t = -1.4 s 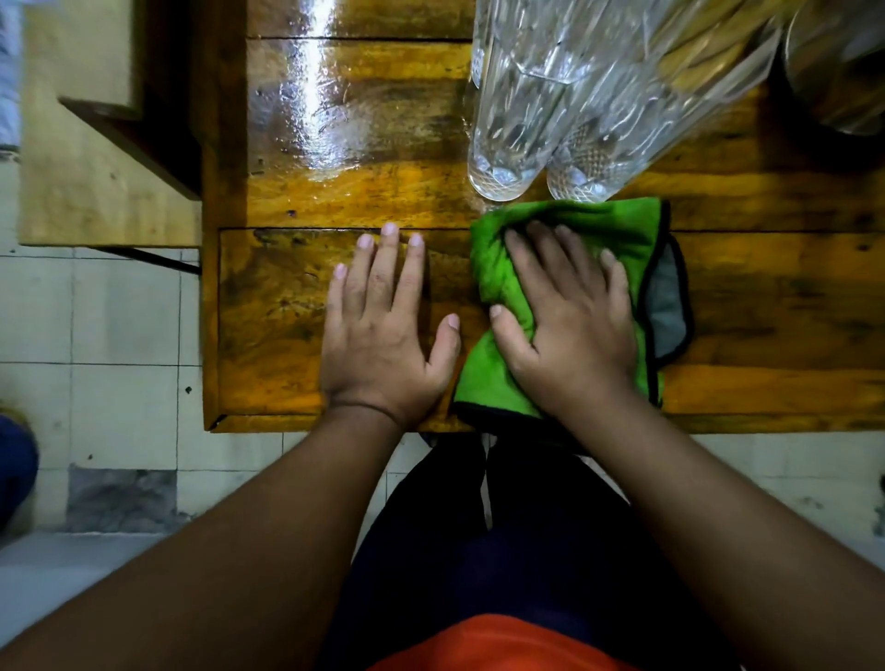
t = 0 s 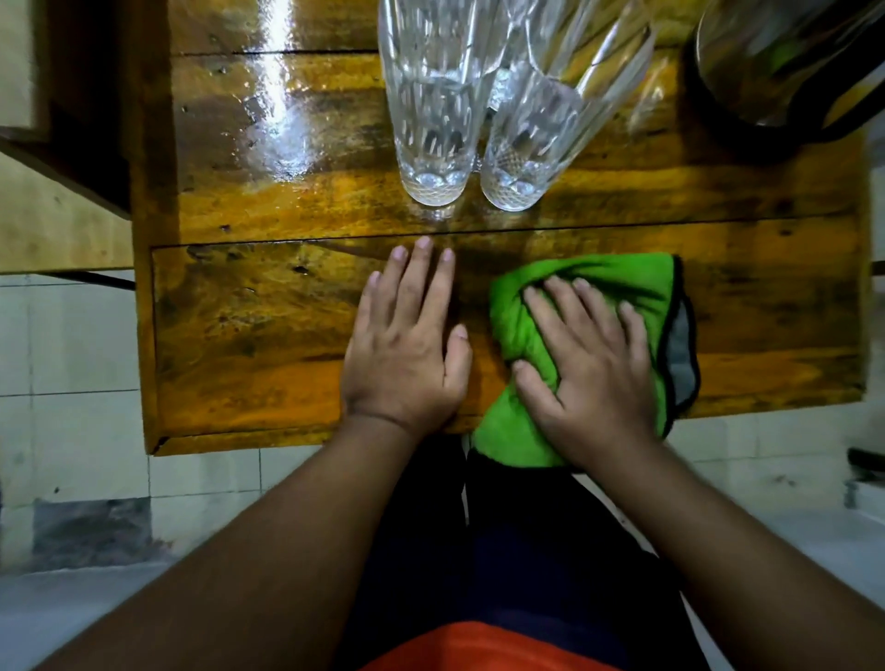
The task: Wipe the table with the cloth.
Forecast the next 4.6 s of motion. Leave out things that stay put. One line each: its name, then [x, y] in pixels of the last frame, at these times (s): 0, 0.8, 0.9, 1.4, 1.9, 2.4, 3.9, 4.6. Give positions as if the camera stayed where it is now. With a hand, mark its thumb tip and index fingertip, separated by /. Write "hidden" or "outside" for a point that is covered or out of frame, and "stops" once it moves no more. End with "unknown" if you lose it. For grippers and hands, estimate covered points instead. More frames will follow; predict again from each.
green cloth with black trim: [588, 360] [603, 314] [615, 351] [631, 290] [641, 265] [687, 277] [704, 320] [669, 340]
left hand: [458, 327]/[437, 250] [462, 324]/[437, 248] [462, 324]/[437, 248] [464, 323]/[439, 247] [469, 321]/[438, 248] [565, 296]/[542, 227] [564, 298]/[542, 226] [537, 316]/[502, 243]
right hand: [518, 353]/[534, 280] [538, 309]/[566, 240] [547, 351]/[576, 282] [568, 292]/[593, 222] [576, 245]/[593, 173] [609, 259]/[620, 186] [636, 352]/[634, 275] [593, 361]/[600, 283]

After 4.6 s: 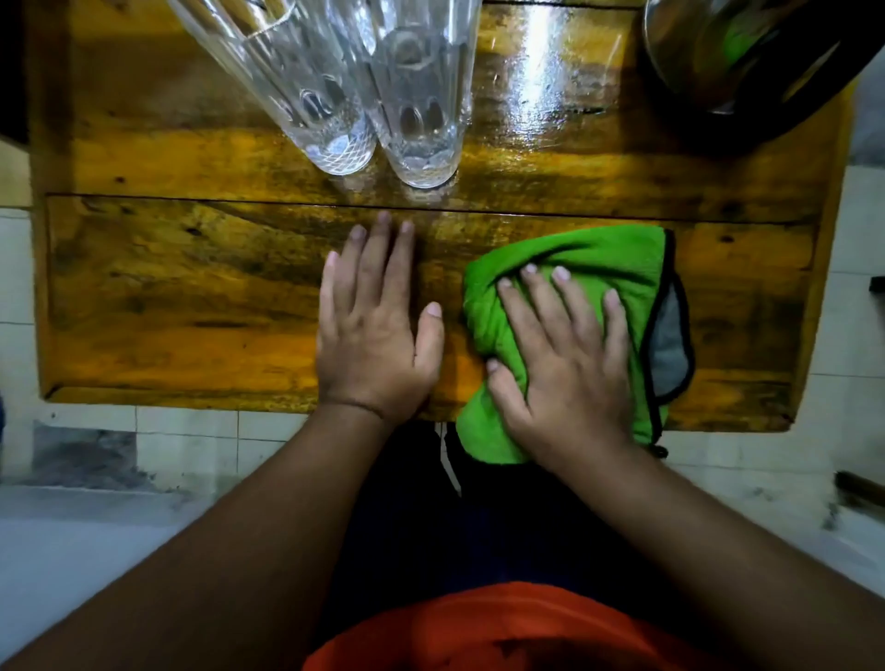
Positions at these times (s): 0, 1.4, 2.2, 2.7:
green cloth with black trim: [573, 343] [625, 290] [673, 311] [671, 308]
left hand: [437, 303]/[403, 222] [493, 306]/[476, 229] [519, 301]/[503, 222] [520, 299]/[504, 221]
right hand: [493, 356]/[511, 274] [559, 311]/[579, 229] [572, 342]/[622, 238] [567, 336]/[618, 232]

